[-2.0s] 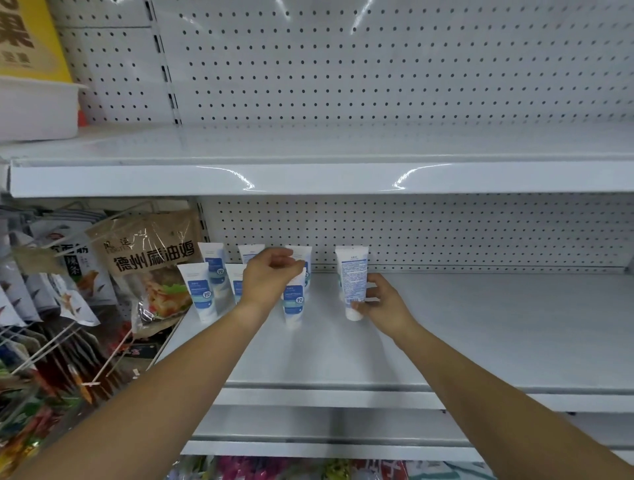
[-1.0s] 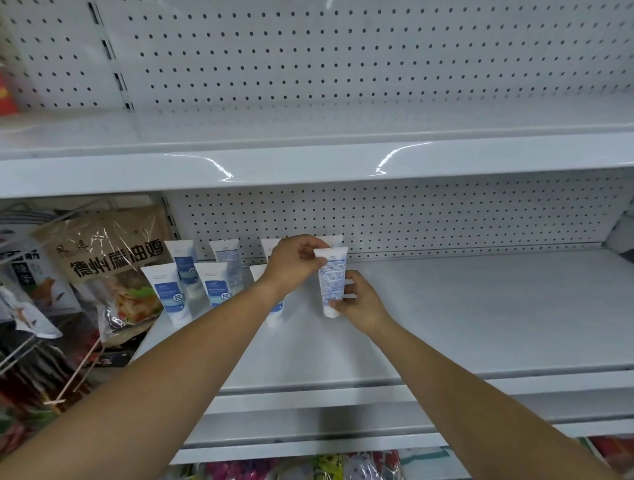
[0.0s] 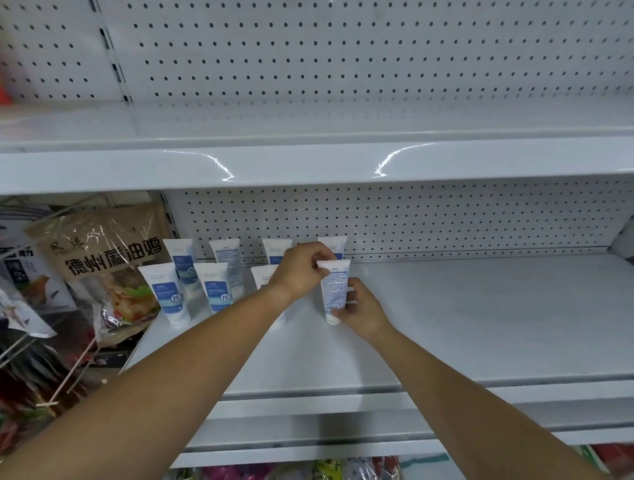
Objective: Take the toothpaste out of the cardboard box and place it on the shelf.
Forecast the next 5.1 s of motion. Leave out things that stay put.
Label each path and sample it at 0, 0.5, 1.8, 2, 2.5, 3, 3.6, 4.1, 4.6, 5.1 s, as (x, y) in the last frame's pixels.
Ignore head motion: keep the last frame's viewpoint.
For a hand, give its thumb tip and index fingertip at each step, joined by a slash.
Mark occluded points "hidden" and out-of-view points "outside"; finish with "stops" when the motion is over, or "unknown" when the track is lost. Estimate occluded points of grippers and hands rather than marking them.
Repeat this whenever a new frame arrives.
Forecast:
left hand: (324, 271)/(333, 262) (323, 273)/(333, 260) (128, 305)/(98, 326) (5, 372)/outside outside outside outside outside outside outside
right hand: (331, 310)/(337, 290) (333, 313)/(338, 293) (217, 262)/(222, 248) (116, 304)/(126, 287) outside outside outside outside outside outside

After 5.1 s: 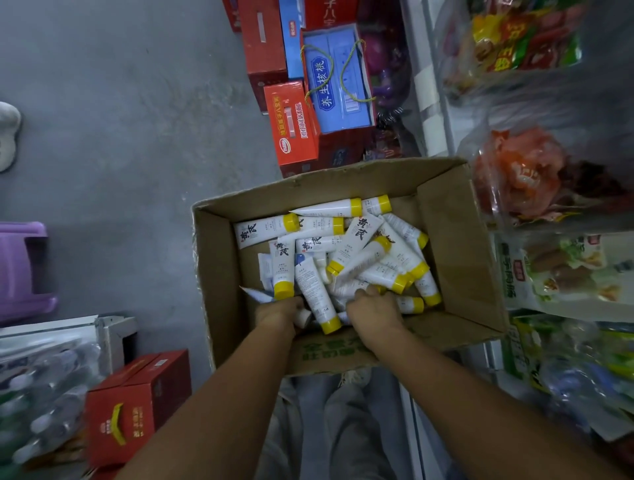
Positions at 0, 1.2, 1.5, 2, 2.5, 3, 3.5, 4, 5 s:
white and blue toothpaste tube: (269, 301) (389, 167) hidden hidden hidden hidden hidden hidden hidden
white and blue toothpaste tube: (347, 295) (556, 191) hidden hidden hidden hidden hidden hidden hidden
left hand: (304, 305)/(289, 306) (376, 286)/(382, 196) unknown
right hand: (360, 314)/(358, 308) (540, 263)/(575, 200) unknown

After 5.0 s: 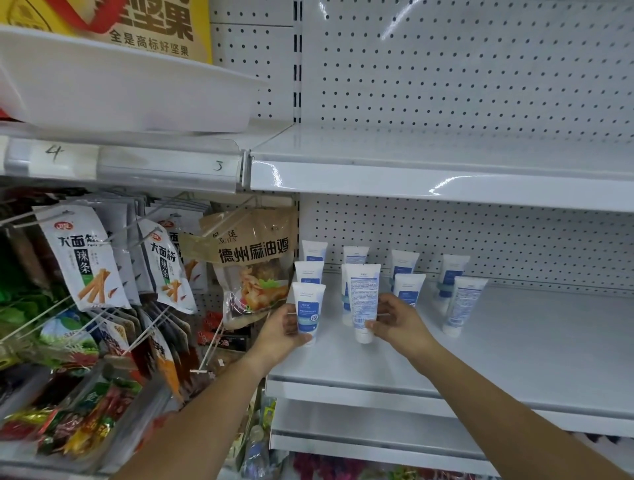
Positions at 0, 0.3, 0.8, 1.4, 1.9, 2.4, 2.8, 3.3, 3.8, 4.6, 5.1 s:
white and blue toothpaste tube: (364, 301) (361, 301) (363, 293) (365, 294) (361, 297) (357, 307) (355, 313) (355, 314) (356, 316) (356, 316) hidden
left hand: (312, 340)/(305, 313) (306, 339)/(298, 307) (315, 268)/(303, 239) (351, 267)/(362, 252) (350, 271)/(360, 260) (348, 285)/(356, 275) (346, 291)/(355, 283) (352, 295)/(358, 278) (356, 271)/(337, 259) outside outside
right hand: (365, 324)/(367, 304) (363, 322)/(366, 302) (364, 316)/(366, 294) (364, 317)/(366, 296) (359, 317)/(362, 298) (356, 327)/(360, 309) (354, 334)/(356, 316) (362, 334)/(362, 317) (414, 275)/(416, 262) (200, 449)/(208, 417) outside

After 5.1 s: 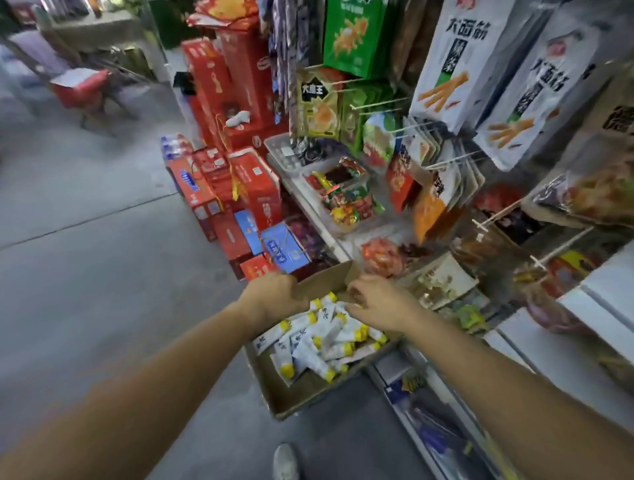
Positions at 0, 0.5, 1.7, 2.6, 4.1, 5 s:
white and blue toothpaste tube: hidden hidden (298, 360) (298, 360) (286, 328) (304, 184)
white and blue toothpaste tube: hidden hidden (294, 348) (291, 351) (307, 320) (347, 195)
left hand: (309, 300)/(289, 299) (293, 340)/(282, 339) (293, 378)/(296, 384) (290, 365)/(290, 375) (277, 322)/(276, 318) (297, 161)/(299, 156)
right hand: (342, 302)/(351, 295) (313, 326)/(315, 322) (302, 338)/(298, 338) (305, 340)/(302, 339) (317, 334)/(310, 322) (347, 216)/(355, 192)

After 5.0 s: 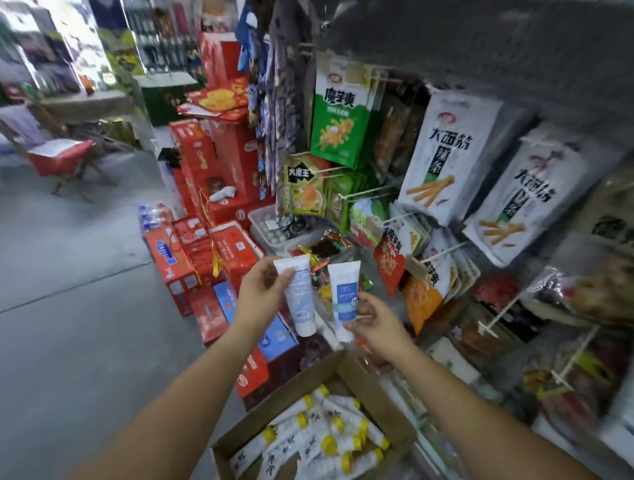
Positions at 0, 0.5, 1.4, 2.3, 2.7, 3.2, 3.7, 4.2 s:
white and blue toothpaste tube: (299, 294) (407, 252) hidden hidden hidden hidden hidden hidden
white and blue toothpaste tube: (345, 300) (462, 262) outside hidden hidden hidden hidden hidden
left hand: (291, 270)/(294, 266) (398, 211)/(397, 210) outside unknown
right hand: (346, 322)/(353, 295) (449, 295)/(464, 259) outside outside unknown

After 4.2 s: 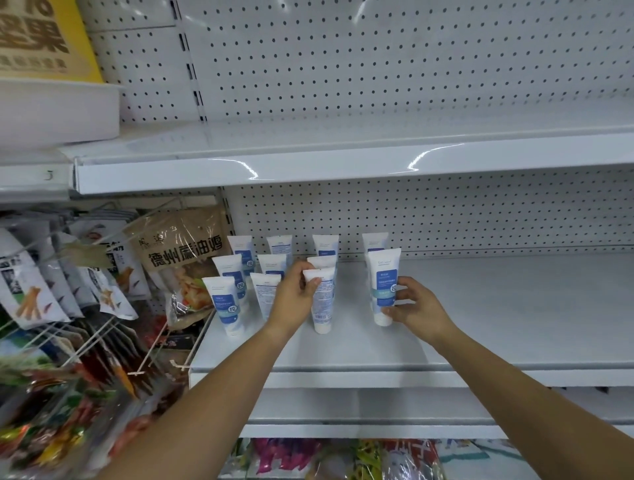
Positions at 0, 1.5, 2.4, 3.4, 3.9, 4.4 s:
white and blue toothpaste tube: (384, 285) (383, 288) (383, 298) stops
left hand: (317, 279)/(314, 273) (381, 272)/(386, 254) (380, 281)/(389, 267) (382, 288)/(386, 265) (341, 256)/(322, 248) (249, 298)/(213, 308)
right hand: (381, 308)/(388, 285) (381, 311)/(387, 286) (379, 320)/(386, 299) (401, 322)/(397, 299) (425, 252)/(428, 237) (324, 273)/(332, 263)

